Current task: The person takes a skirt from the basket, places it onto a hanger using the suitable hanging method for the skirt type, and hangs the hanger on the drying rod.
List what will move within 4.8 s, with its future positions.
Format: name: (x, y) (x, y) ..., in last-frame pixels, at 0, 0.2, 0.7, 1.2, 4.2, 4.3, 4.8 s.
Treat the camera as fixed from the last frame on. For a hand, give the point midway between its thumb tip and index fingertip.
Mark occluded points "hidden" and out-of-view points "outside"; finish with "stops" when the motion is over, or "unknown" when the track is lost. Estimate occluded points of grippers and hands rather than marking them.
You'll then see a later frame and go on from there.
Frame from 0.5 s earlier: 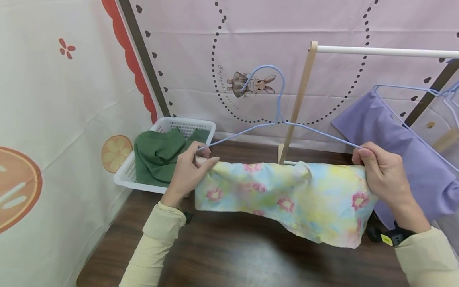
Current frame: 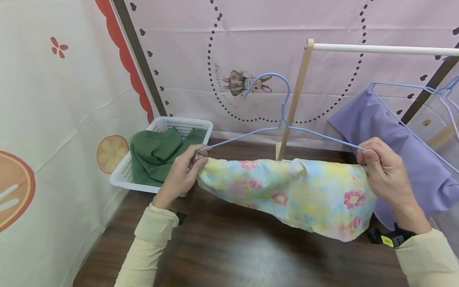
pastel floral skirt: (288, 194) (285, 192) (273, 202) (278, 208) (371, 160) (367, 159) (356, 158)
blue wire hanger: (283, 128) (284, 127) (272, 133) (276, 137) (413, 87) (408, 87) (395, 93)
left hand: (200, 155) (204, 157) (197, 155) (199, 156) (199, 168) (200, 169) (205, 173)
right hand: (350, 152) (346, 153) (318, 169) (316, 182) (434, 156) (430, 154) (409, 157)

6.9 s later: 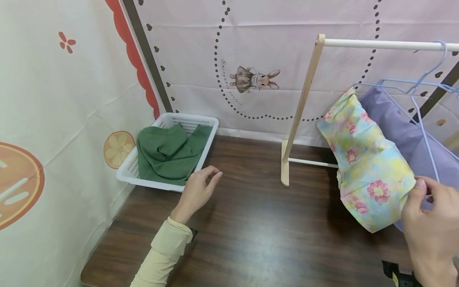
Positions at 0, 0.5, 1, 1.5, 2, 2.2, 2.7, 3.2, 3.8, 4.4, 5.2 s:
pastel floral skirt: (367, 162) (363, 153) stops
green skirt: (169, 153) (169, 153) (169, 153) (169, 153) (169, 153) (169, 153) (180, 149) (175, 150) (177, 149) (172, 145) (194, 114)
left hand: (212, 174) (212, 182) (199, 173) (173, 145) (165, 133) (165, 134) (159, 141) (157, 147) (152, 147) (149, 129) (165, 100)
right hand: (413, 179) (355, 186) (324, 195) (319, 198) (298, 205) (286, 208) (261, 213) (255, 211) (257, 209) (258, 211) (263, 201)

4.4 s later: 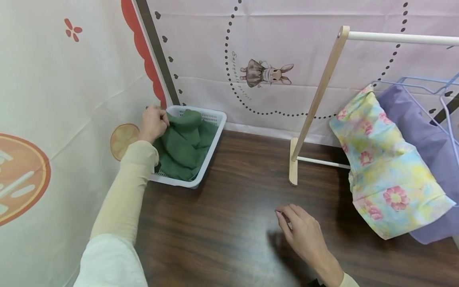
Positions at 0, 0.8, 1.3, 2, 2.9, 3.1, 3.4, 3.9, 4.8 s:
green skirt: (183, 145) (216, 124) hidden (274, 181) (288, 215) (292, 213) (293, 210) (300, 206) (300, 209)
left hand: (156, 123) (174, 95) (185, 105) (226, 149) (267, 179) (266, 165) (259, 160) (241, 159) (206, 153)
right hand: (267, 212) (272, 202) (284, 191) (298, 169) (300, 172) (300, 171) (306, 171) (336, 161) (363, 160)

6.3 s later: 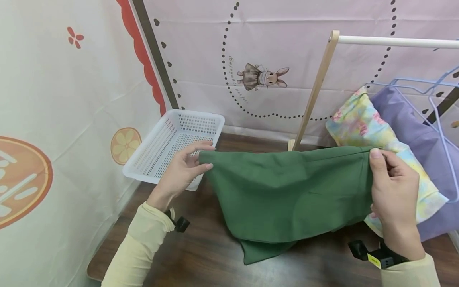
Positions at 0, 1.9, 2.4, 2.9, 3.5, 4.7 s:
green skirt: (287, 199) (293, 213) (269, 219) (263, 203) stops
left hand: (204, 157) (103, 119) (203, 137) (227, 142) (236, 199) (239, 212)

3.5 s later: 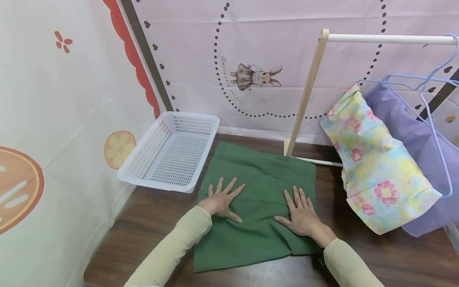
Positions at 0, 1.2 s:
left hand: (234, 200) (237, 214)
right hand: (270, 202) (272, 212)

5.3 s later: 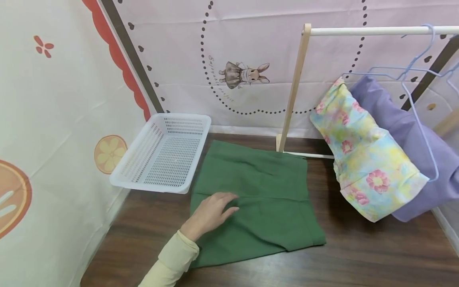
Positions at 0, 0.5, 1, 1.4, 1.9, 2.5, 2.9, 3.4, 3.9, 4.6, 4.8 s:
blue wire hanger: hidden hidden (403, 155) (367, 157) (349, 166) (341, 172) (339, 181) (332, 187) (328, 187) (334, 193) (337, 196)

